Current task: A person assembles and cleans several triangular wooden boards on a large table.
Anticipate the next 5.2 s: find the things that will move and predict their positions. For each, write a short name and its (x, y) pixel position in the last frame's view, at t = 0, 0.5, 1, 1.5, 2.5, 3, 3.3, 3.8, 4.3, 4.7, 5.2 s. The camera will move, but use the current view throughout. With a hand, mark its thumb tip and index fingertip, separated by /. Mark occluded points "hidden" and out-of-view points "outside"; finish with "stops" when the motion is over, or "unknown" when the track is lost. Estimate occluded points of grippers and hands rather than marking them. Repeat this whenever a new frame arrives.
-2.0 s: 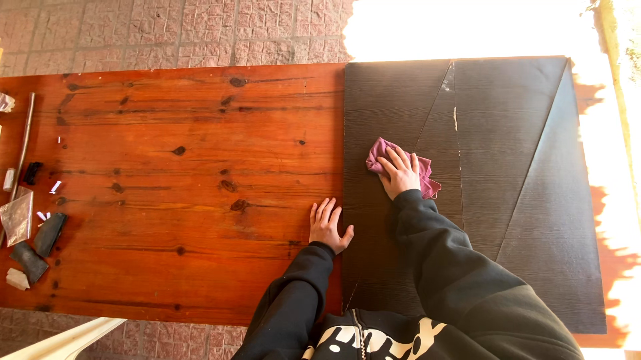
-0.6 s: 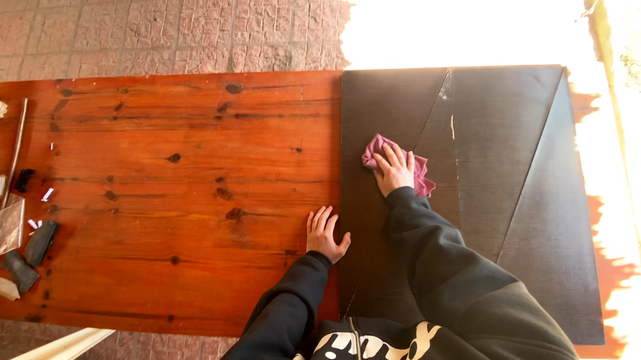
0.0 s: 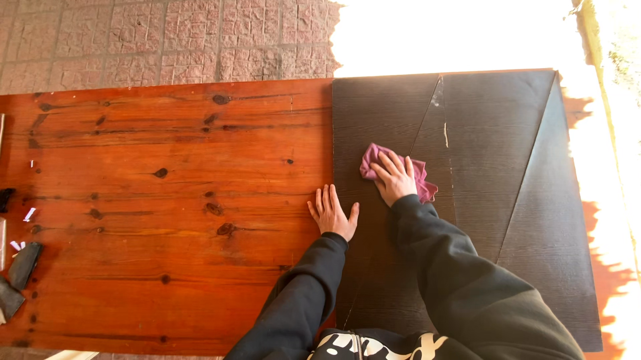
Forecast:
pink-purple cleaning cloth: (396, 172) (371, 180) (361, 172) (376, 166) (357, 156) (372, 146) (373, 167) (388, 153) (404, 154) (399, 163) (407, 145)
right hand: (374, 181)/(370, 164) (353, 192)/(344, 179) (347, 182)/(336, 170) (358, 176)/(351, 161) (341, 170)/(330, 155) (353, 155)/(348, 140) (353, 178)/(347, 163) (366, 162)/(365, 145) (382, 163)/(379, 146) (379, 172)/(374, 156) (386, 151)/(385, 137)

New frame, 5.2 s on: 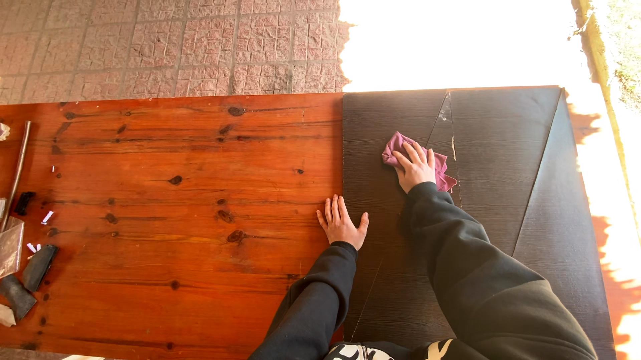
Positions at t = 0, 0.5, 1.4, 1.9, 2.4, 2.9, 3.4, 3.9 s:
pink-purple cleaning cloth: (416, 161) (416, 164) (400, 161) (405, 158) (403, 163) (394, 163) (383, 164) (378, 165)
right hand: (395, 167)/(394, 152) (394, 172)/(390, 157) (381, 169)/(378, 153) (385, 166)/(383, 150) (381, 169)/(380, 153) (373, 171)/(371, 156) (364, 174)/(359, 159) (360, 175)/(355, 160)

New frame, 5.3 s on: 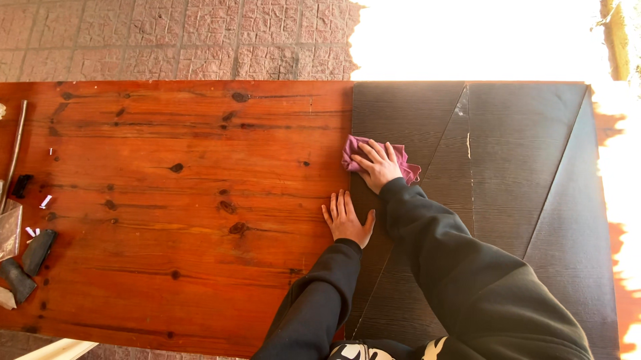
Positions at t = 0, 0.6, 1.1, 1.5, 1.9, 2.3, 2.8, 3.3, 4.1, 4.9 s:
pink-purple cleaning cloth: (378, 160) (384, 157) (382, 158) (375, 153) (391, 142) (395, 159) (412, 151) (405, 153) (416, 145) (407, 157)
right hand: (358, 174)/(351, 158) (364, 170)/(355, 155) (361, 171)/(354, 158) (357, 164)/(354, 150) (367, 153)/(365, 138) (370, 168)/(369, 152) (387, 162)/(385, 145) (381, 163)/(378, 147) (389, 156)/(388, 139) (385, 167)/(379, 152)

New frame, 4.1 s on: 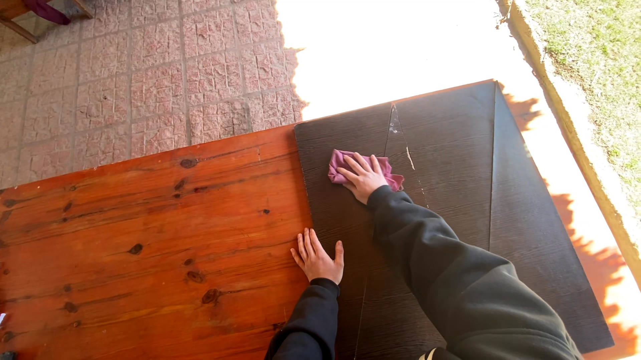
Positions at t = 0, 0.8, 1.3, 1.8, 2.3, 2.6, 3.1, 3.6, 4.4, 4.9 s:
pink-purple cleaning cloth: (364, 170) (358, 183) (365, 165) (363, 174) (364, 170) (348, 173) (342, 162) (331, 176) (338, 183) (336, 179)
left hand: (340, 244)/(313, 230) (337, 242)/(310, 225) (334, 217)/(308, 202) (336, 219)/(308, 204) stops
right hand: (342, 186)/(336, 170) (342, 197)/(331, 185) (346, 175)/(339, 160) (346, 190)/(338, 176) (345, 185)/(339, 170) (332, 189)/(325, 174) (326, 176)/(319, 161) (316, 191)/(308, 178) (323, 199)/(314, 185) (323, 195)/(313, 184)

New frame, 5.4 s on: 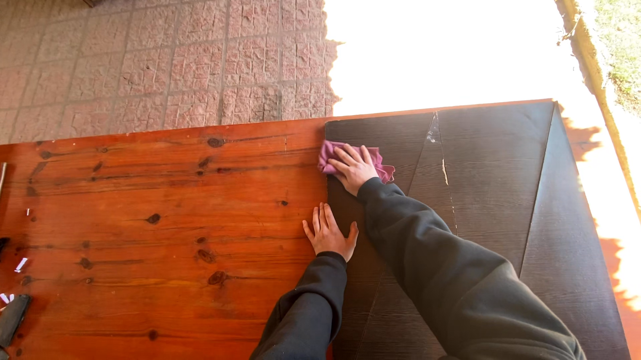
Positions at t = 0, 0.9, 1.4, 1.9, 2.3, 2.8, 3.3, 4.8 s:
pink-purple cleaning cloth: (354, 161) (380, 165) (422, 154) (434, 126) (435, 132) (396, 146) (365, 137) (364, 229)
left hand: (353, 228)/(326, 206) (355, 229)/(328, 208) (368, 204)/(343, 177) (376, 197)/(354, 173) (375, 196)/(354, 172) (374, 197)/(354, 173) (374, 195)/(354, 171) (367, 287)/(363, 285)
right hand: (336, 174)/(331, 160) (362, 181)/(355, 164) (399, 162)/(398, 146) (412, 128)/(415, 114) (409, 140)/(409, 124) (375, 158)/(369, 144) (347, 148)/(342, 133) (349, 241)/(341, 229)

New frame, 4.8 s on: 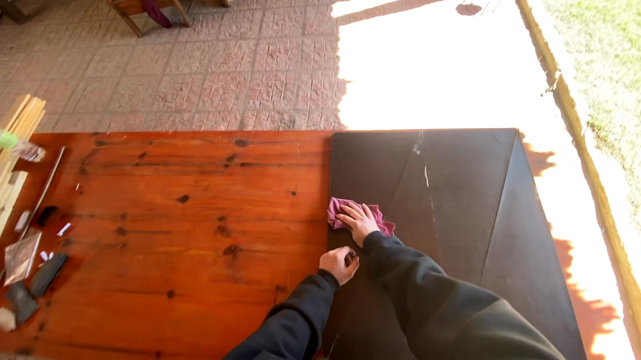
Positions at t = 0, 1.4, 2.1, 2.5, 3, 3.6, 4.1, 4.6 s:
pink-purple cleaning cloth: (358, 216) (424, 349) outside outside outside outside (635, 347) (632, 344)
left hand: (356, 257)/(353, 255) (322, 348)/(321, 346) outside outside outside outside/(611, 349) (599, 357)/(593, 326) outside/(595, 330)
right hand: (345, 225)/(339, 215) (416, 351)/(406, 334) outside outside outside/(628, 349) outside (616, 359)/(627, 335) (613, 355)/(619, 335)

